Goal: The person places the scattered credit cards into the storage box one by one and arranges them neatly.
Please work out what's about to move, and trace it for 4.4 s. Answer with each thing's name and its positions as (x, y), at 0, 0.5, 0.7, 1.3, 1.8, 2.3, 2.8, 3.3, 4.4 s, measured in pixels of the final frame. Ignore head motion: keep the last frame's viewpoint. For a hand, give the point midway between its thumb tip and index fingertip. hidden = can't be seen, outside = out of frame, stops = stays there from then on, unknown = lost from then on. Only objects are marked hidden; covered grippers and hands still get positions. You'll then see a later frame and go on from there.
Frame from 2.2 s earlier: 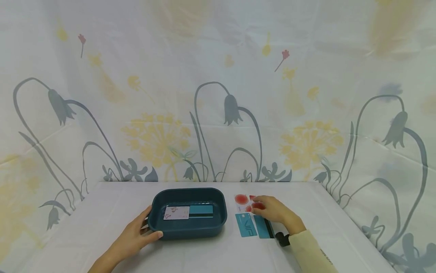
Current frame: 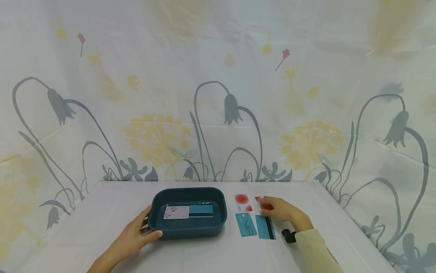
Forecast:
right hand: (261, 208) (265, 209) (267, 207) (274, 208) (278, 210) (276, 207) (274, 203) (272, 201) (269, 199)

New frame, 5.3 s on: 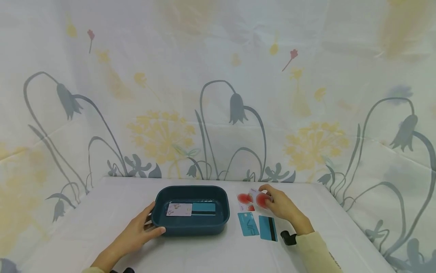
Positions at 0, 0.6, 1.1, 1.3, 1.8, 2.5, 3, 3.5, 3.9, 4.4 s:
white card with red circle: (260, 199) (249, 196) (239, 193) (229, 194) (208, 202) (191, 212) (184, 217) (180, 218) (178, 219) (177, 219)
right hand: (263, 195) (255, 191) (245, 189) (236, 191) (215, 197) (196, 206) (188, 212) (187, 213) (185, 213) (185, 216)

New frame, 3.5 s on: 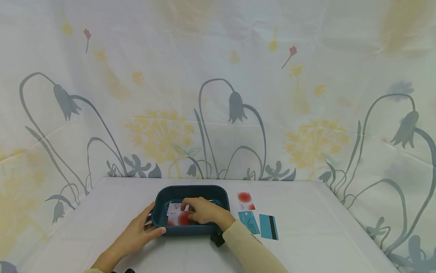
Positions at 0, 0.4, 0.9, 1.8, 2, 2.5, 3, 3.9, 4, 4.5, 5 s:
right hand: (187, 213) (185, 213) (185, 216) (184, 218) (184, 218) (183, 217) (186, 212) (221, 206) (225, 206) (248, 209) (260, 214)

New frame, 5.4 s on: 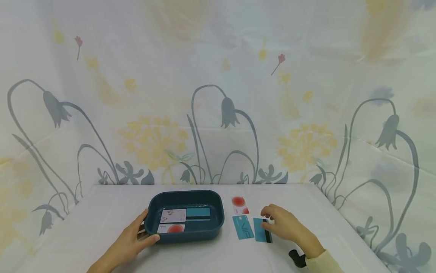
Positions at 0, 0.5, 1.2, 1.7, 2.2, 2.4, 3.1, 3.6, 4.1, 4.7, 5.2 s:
teal card with black stripe: (262, 231) (262, 230) (266, 227) (267, 226) (267, 225) (267, 225) (268, 222) stops
right hand: (262, 220) (260, 228) (265, 227) (267, 227) (265, 225) (265, 226) (271, 225) (273, 225) (276, 225) (274, 223) (274, 218)

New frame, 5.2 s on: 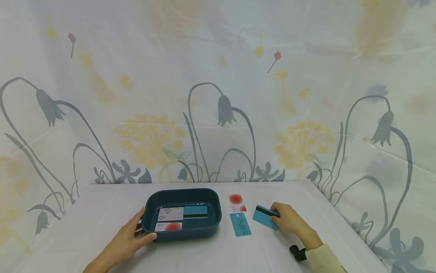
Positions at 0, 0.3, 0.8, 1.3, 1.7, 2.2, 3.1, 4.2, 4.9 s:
teal card with black stripe: (266, 217) (266, 218) (265, 217) (264, 215) (261, 214) (255, 212) (241, 211) (207, 208) (201, 211)
right hand: (271, 215) (269, 213) (268, 211) (267, 210) (264, 208) (259, 208) (245, 206) (212, 203) (206, 205)

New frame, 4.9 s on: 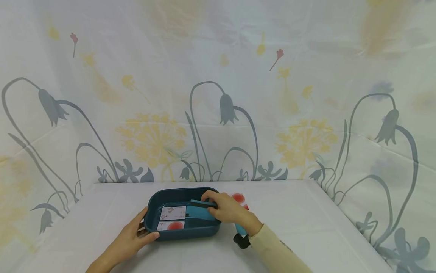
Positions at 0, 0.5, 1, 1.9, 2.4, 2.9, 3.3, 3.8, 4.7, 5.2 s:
teal card with black stripe: (203, 210) (198, 211) (198, 214) (198, 219) (198, 221) stops
right hand: (208, 204) (202, 205) (201, 208) (202, 212) (202, 215) (201, 217) (201, 218) (201, 217) (202, 210) (212, 202)

